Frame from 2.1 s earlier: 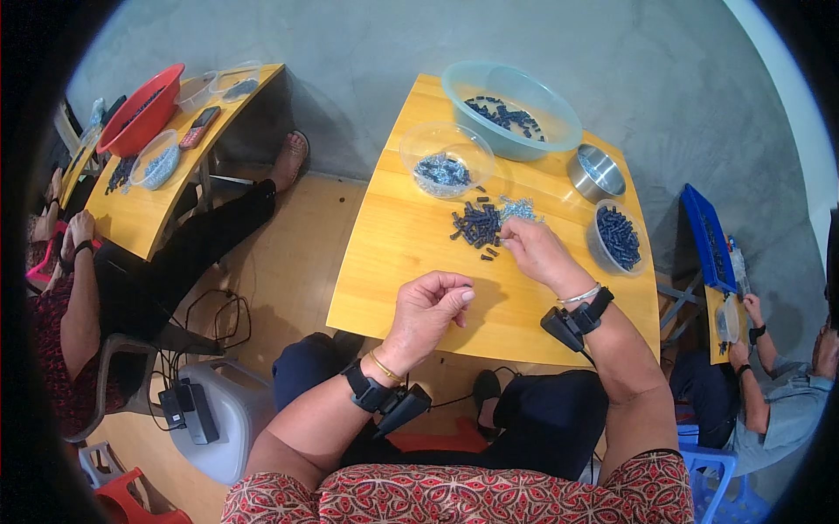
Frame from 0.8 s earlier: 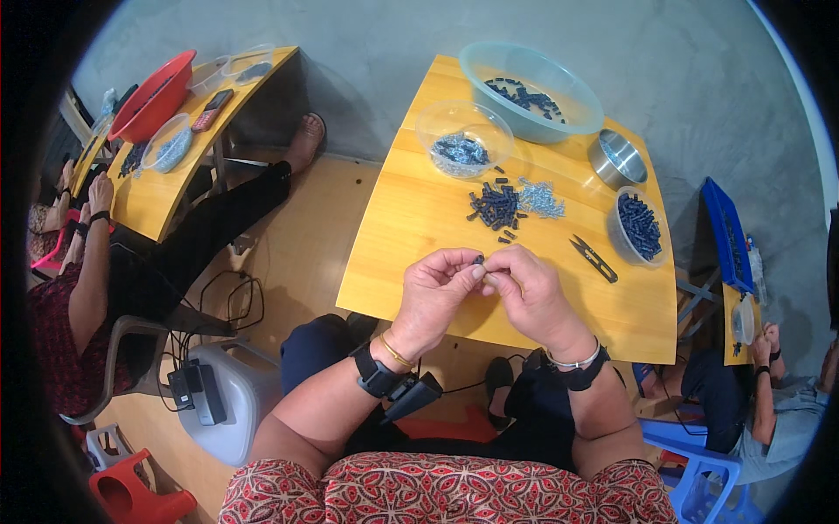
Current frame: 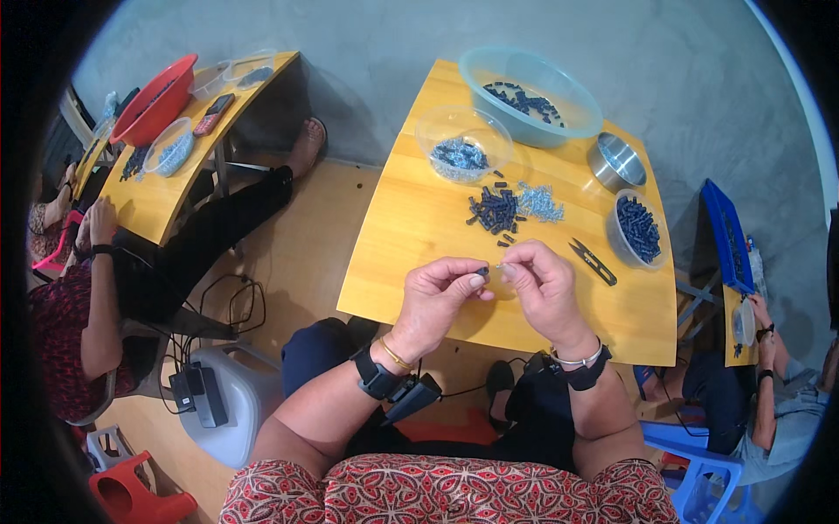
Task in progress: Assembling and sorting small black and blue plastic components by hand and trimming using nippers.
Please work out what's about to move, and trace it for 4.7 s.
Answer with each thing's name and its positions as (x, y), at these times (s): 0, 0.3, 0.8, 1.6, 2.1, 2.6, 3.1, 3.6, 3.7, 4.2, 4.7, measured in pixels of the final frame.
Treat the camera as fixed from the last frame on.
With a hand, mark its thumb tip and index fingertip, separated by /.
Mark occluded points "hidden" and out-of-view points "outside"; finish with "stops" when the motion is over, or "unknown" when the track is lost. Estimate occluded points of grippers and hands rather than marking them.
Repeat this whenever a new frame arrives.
small black plastic sleeve: (482, 271) (485, 275) (486, 280) (477, 275) (489, 289) (472, 263) (470, 253) (470, 256) (471, 258) (480, 259) (474, 271)
small black plastic cap: hidden hidden hidden hidden hidden hidden hidden (520, 249) (518, 250) (515, 256) (498, 275)
left hand: (475, 281)/(481, 268) (478, 285)/(483, 271) (478, 287)/(479, 277) (470, 283)/(474, 273) (481, 295)/(485, 287) (461, 267)/(469, 259) (464, 259)/(472, 255) (461, 262)/(468, 254) (461, 261)/(469, 254) (473, 261)/(478, 255) (465, 276)/(472, 265)
right hand: (504, 268)/(507, 267) (499, 274)/(503, 272) (495, 280)/(496, 281) (492, 293)/(481, 261) (491, 295)/(484, 277) (507, 246)/(509, 243) (512, 246)/(513, 242) (524, 257)/(521, 248) (524, 257)/(521, 248) (522, 262)/(519, 254) (509, 276)/(503, 272)

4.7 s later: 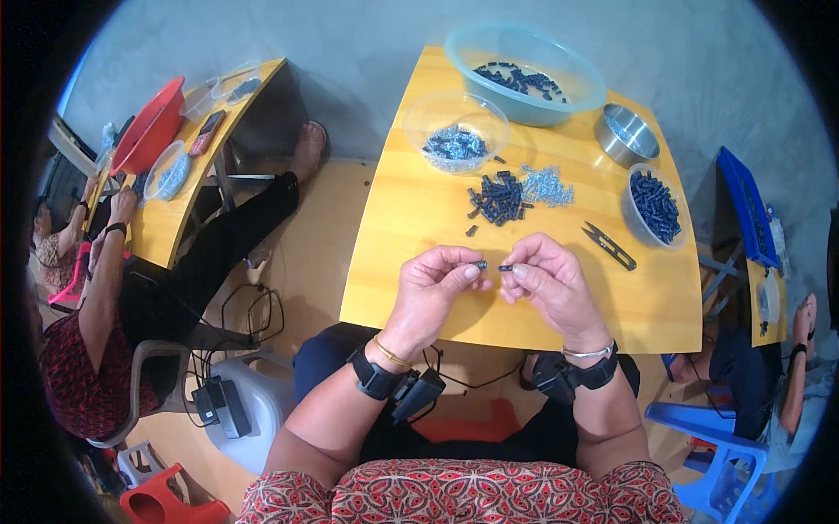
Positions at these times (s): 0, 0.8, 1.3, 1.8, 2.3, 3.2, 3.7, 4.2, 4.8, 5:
small black plastic sleeve: (480, 265) (484, 271) (487, 282) (486, 272) (482, 269) (494, 285) (504, 290) hidden hidden hidden
small black plastic cap: (505, 269) (496, 270) (494, 283) (495, 272) (494, 273) hidden hidden hidden hidden hidden
left hand: (471, 271)/(477, 259) (471, 278)/(474, 266) (479, 287)/(485, 282) (478, 279)/(480, 268) (483, 280)/(487, 264) (492, 294)/(494, 288) (500, 297)/(502, 293) (500, 303)/(504, 303) (505, 315)/(506, 317) (505, 317)/(506, 319)
right hand: (517, 269)/(511, 265) (505, 270)/(502, 266) (497, 285)/(499, 282) (502, 276)/(500, 268) (499, 284)/(501, 278) (509, 293)/(512, 292) (523, 281)/(521, 277) (522, 273)/(518, 262) (526, 271)/(519, 264) (524, 279)/(521, 281)

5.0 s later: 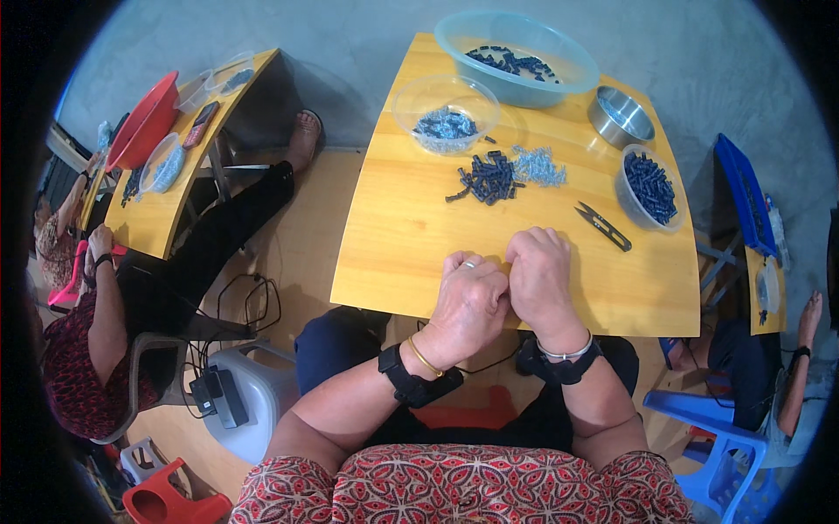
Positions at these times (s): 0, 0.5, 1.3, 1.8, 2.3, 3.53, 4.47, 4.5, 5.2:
small black plastic sleeve: hidden hidden (495, 250) (497, 258) (551, 221) hidden hidden hidden hidden
small black plastic cap: hidden hidden (503, 249) (502, 253) (560, 221) hidden hidden hidden hidden
left hand: (498, 298)/(498, 300) (494, 293)/(494, 296) (479, 252)/(490, 258) (477, 257)/(485, 271) (482, 257)/(490, 273) (466, 249)/(478, 249) (473, 251)/(481, 259) (475, 251)/(482, 259) (472, 253)/(481, 252)
right hand: (516, 259)/(514, 262) (516, 261)/(515, 263) (509, 255)/(512, 249) (507, 256)/(507, 249) (554, 230)/(554, 220) (492, 201)/(491, 194) (545, 224)/(537, 205) (559, 212)/(551, 193) (561, 226)/(555, 204)

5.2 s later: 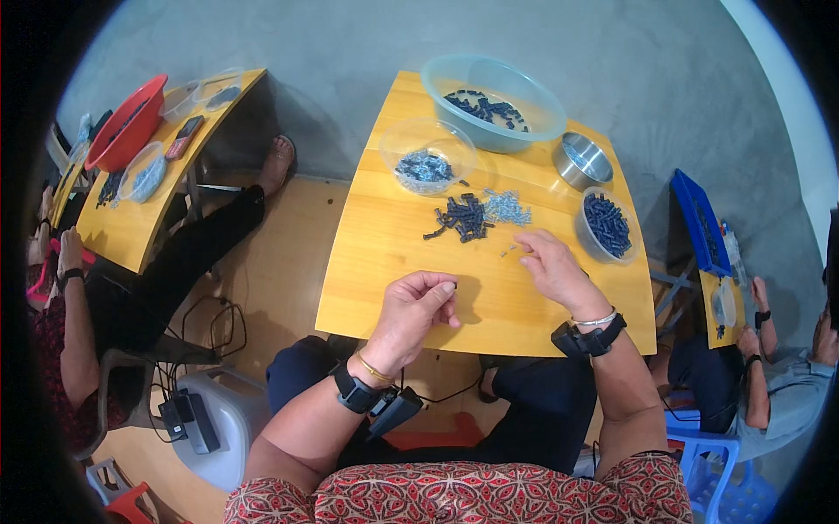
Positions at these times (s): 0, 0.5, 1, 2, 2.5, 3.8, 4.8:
tiny light blue plastic insert: (505, 253) (505, 253) (501, 268) (469, 284) (459, 289) hidden hidden
left hand: (447, 287)/(454, 286) (447, 288)/(454, 282) (448, 287)/(456, 282) (437, 285)/(448, 278) (447, 293)/(453, 281) (458, 305)/(461, 298) (451, 300)/(457, 298)
right hand: (524, 262)/(519, 242) (518, 263)/(518, 257) (507, 272)/(508, 264) (472, 284)/(473, 282) (464, 292)/(461, 287) (471, 293)/(473, 292) (473, 311)/(454, 275)

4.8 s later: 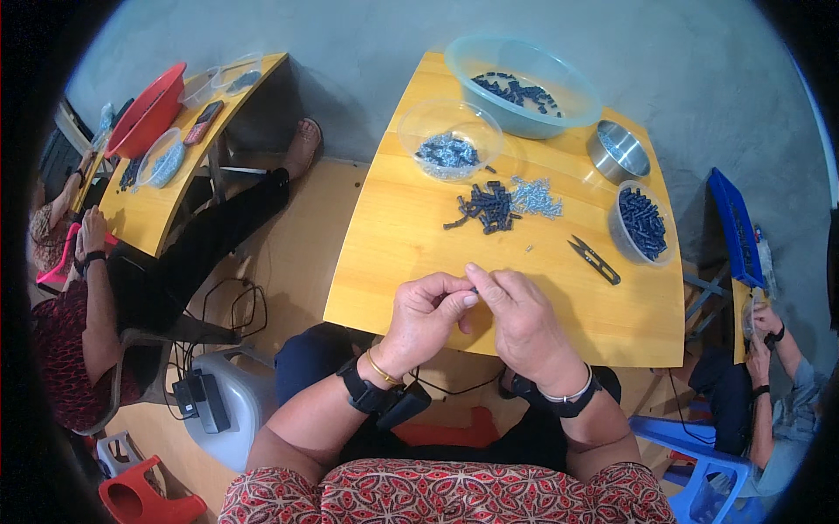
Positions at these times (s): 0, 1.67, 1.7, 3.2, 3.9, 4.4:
small black plastic sleeve: hidden (460, 273) (461, 274) (474, 297) (475, 284) (469, 283)
small black plastic cap: hidden (492, 254) (492, 260) (482, 296) (481, 283) (478, 283)
left hand: (470, 297)/(477, 295) (456, 285)/(463, 273) (457, 286)/(464, 274) (466, 302)/(470, 305) (464, 289)/(470, 281) (458, 287)/(467, 279)
right hand: (493, 310)/(474, 269) (496, 257)/(494, 255) (499, 262)/(496, 259) (483, 301)/(487, 297) (488, 286)/(486, 276) (483, 285)/(485, 279)

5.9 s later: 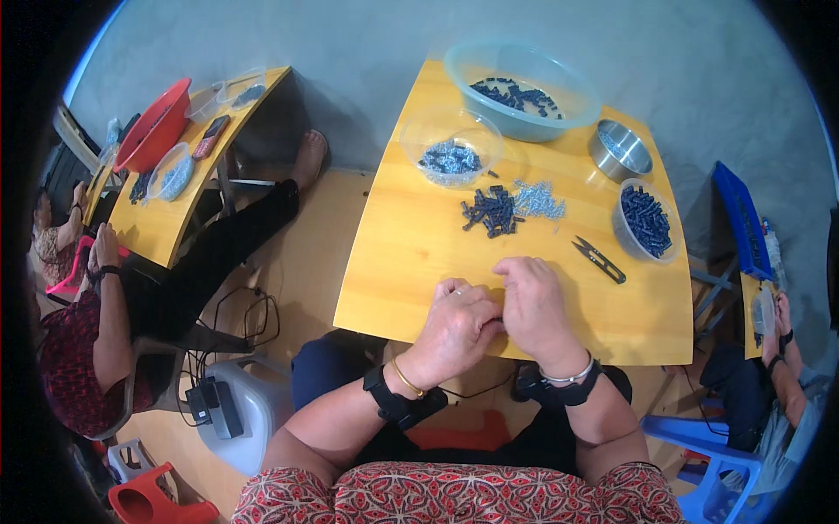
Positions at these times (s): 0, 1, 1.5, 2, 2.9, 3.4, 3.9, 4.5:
small black plastic sleeve: hidden hidden hidden (480, 285) (481, 282) (486, 281) (483, 341) (454, 435)
small black plastic cap: hidden hidden hidden hidden (489, 279) (490, 277) (489, 336) (462, 431)
black nippers: (599, 259) (599, 259) (599, 259) (599, 259) (599, 259) (591, 251) (587, 262) (563, 402)
left hand: (493, 327)/(496, 322) (488, 330)/(487, 333) (487, 331)/(488, 333) (469, 282)/(477, 282) (464, 284)/(473, 292) (473, 286)/(484, 291) (462, 346)/(483, 351) (424, 443)/(451, 438)
right hand: (509, 286)/(502, 278) (500, 294)/(502, 300) (500, 296)/(499, 296) (483, 296)/(490, 284) (497, 282)/(495, 278) (592, 260)/(596, 249) (589, 277)/(596, 267) (546, 411)/(551, 382)

